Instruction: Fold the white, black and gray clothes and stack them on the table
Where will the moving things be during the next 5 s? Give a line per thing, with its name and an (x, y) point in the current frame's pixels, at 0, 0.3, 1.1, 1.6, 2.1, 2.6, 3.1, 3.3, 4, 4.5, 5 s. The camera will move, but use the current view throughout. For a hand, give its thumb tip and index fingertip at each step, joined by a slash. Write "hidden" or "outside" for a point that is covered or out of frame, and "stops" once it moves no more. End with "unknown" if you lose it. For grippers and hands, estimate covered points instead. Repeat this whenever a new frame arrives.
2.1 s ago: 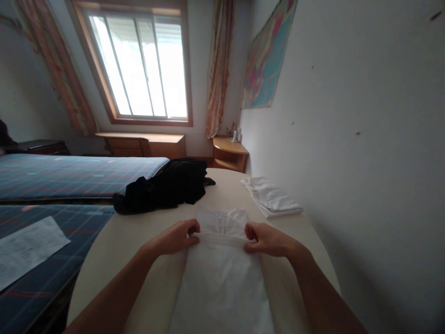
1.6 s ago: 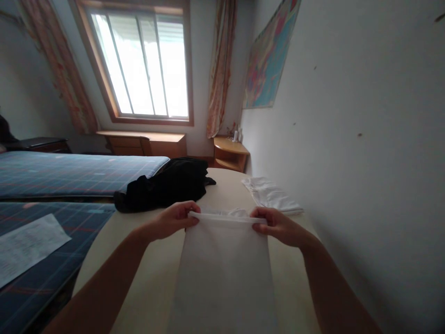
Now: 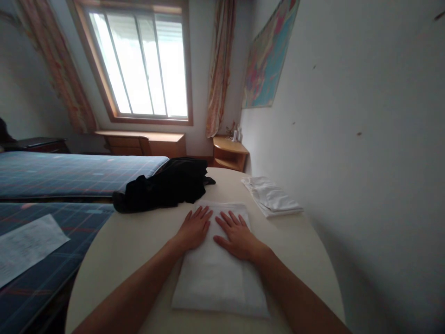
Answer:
white T-shirt: (220, 258) (217, 241) (212, 272) (212, 272) (214, 273) (215, 269) (220, 248) (222, 241) (220, 265) stops
left hand: (209, 223)/(213, 213) (201, 218)/(207, 209) (201, 219)/(202, 208) (199, 218)/(197, 208) (197, 218)/(197, 211) (195, 214)/(198, 206) (205, 203)/(200, 201) (205, 200)/(201, 199) (182, 292)/(184, 280) (195, 250)/(191, 258) (214, 260)/(215, 236)
right hand: (214, 239)/(215, 219) (193, 289)/(187, 253) (208, 251)/(207, 227) (237, 224)/(236, 217) (241, 223)/(243, 222) (241, 213)/(240, 211) (241, 203)/(242, 199) (246, 201)/(247, 195) (263, 287)/(252, 279) (240, 279)/(245, 278) (213, 286)/(215, 244)

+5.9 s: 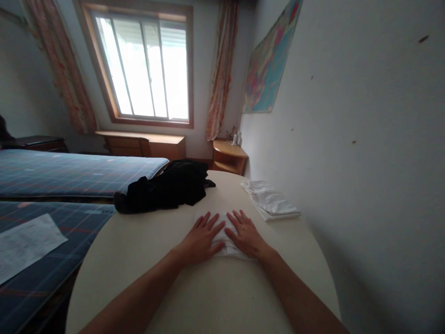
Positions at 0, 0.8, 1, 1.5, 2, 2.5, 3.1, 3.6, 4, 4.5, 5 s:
white T-shirt: (224, 238) (237, 253) (239, 255) (234, 245) (236, 239) (249, 213) (271, 194) (269, 197) (273, 197) stops
left hand: (222, 243)/(225, 222) (224, 253)/(233, 247) (226, 277)/(237, 265) (219, 239)/(225, 228) (221, 240)/(224, 226) (217, 232)/(218, 220) (218, 233)/(218, 220) (217, 233)/(218, 220) (215, 229)/(216, 218) (167, 201)/(162, 191) (168, 201)/(163, 193)
right hand: (225, 228)/(227, 214) (239, 220)/(243, 229) (234, 227)/(234, 226) (244, 229)/(251, 233) (244, 223)/(245, 216) (251, 199)/(245, 193) (271, 183)/(269, 180) (263, 190)/(265, 186) (249, 196)/(251, 192) (236, 217)/(238, 211) (237, 219)/(238, 211)

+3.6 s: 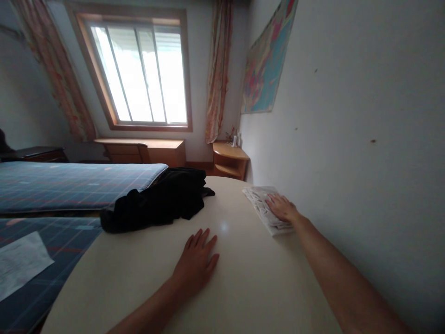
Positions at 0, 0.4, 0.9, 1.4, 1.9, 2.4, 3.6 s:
black T-shirt with pink lettering: (170, 195) (170, 195) (170, 195) (170, 197) (183, 202) (193, 209) (232, 252)
left hand: (216, 255)/(217, 238) (213, 250)/(215, 235) (158, 218)/(154, 206) (160, 217)/(155, 208) (201, 252)/(214, 230) (185, 228)/(182, 209) (197, 240)/(197, 222)
right hand: (267, 198)/(269, 194) (251, 206)/(254, 202) (238, 234)/(240, 224) (238, 235)/(240, 224) (229, 242)/(234, 214) (227, 245)/(222, 246) (249, 234)/(256, 206)

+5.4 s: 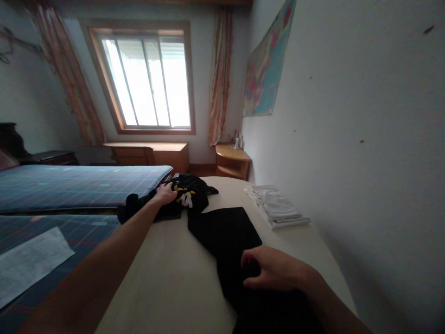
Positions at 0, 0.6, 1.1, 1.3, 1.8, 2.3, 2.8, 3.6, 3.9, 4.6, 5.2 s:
black T-shirt with pink lettering: (238, 258) (246, 271) (253, 285) (255, 287) (230, 271) (240, 262) (228, 249) (225, 246) (223, 243) (208, 245) (213, 229)
left hand: (175, 189)/(171, 181) (209, 236)/(210, 230) (228, 285)/(234, 232) (233, 276)/(245, 251) (196, 228)/(196, 218) (249, 314)/(245, 252) (219, 251)/(229, 229) (213, 231)/(215, 226) (216, 240)/(218, 233) (194, 218)/(193, 218) (174, 210)/(173, 205)
right hand: (248, 286)/(243, 270) (237, 233)/(239, 223) (247, 264)/(240, 239) (247, 263)/(237, 241) (251, 281)/(237, 238) (255, 223)/(256, 218) (243, 239)/(249, 212) (256, 221)/(253, 214) (234, 263)/(233, 223) (237, 279)/(233, 225) (275, 212)/(283, 205)

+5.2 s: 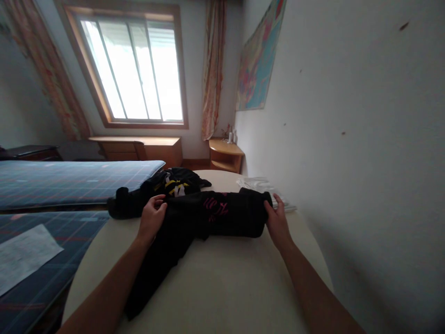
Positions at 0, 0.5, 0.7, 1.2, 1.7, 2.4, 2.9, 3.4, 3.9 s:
black T-shirt with pink lettering: (205, 218) (199, 230) (195, 229) (197, 229) (205, 223) (213, 217) (216, 217) (219, 211) (220, 215)
left hand: (166, 201)/(166, 197) (193, 223)/(194, 224) (184, 206)/(186, 206) (185, 222)/(187, 207) (178, 211)/(172, 211) (188, 212)/(191, 210) (174, 200)/(176, 198) (156, 198)/(156, 196) (179, 209)/(181, 198)
right hand: (264, 200)/(272, 194) (244, 223)/(232, 219) (254, 194)/(244, 186) (222, 230)/(210, 222) (255, 210)/(252, 200) (262, 202)/(266, 196) (256, 223)/(254, 198) (289, 203)/(289, 201) (262, 205)/(262, 203)

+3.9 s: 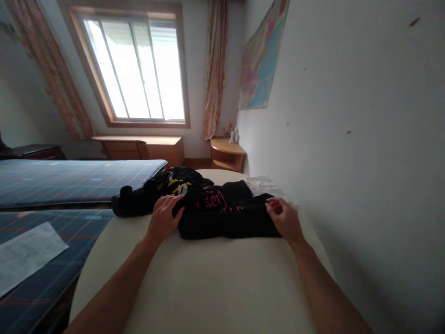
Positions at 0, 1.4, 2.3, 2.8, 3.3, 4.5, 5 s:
black T-shirt with pink lettering: (224, 213) (224, 210) (223, 213) (225, 231) (225, 240) (223, 268) (223, 249)
left hand: (183, 207)/(185, 197) (206, 223)/(205, 203) (204, 229)/(203, 225) (205, 278)/(208, 267) (214, 260)/(220, 250) (193, 240)/(207, 230) (167, 199)/(164, 191)
right hand: (267, 204)/(267, 202) (245, 219)/(239, 217) (249, 221)/(253, 224) (248, 244)/(254, 244) (249, 233)/(246, 226) (258, 247)/(250, 242) (279, 209)/(271, 205)

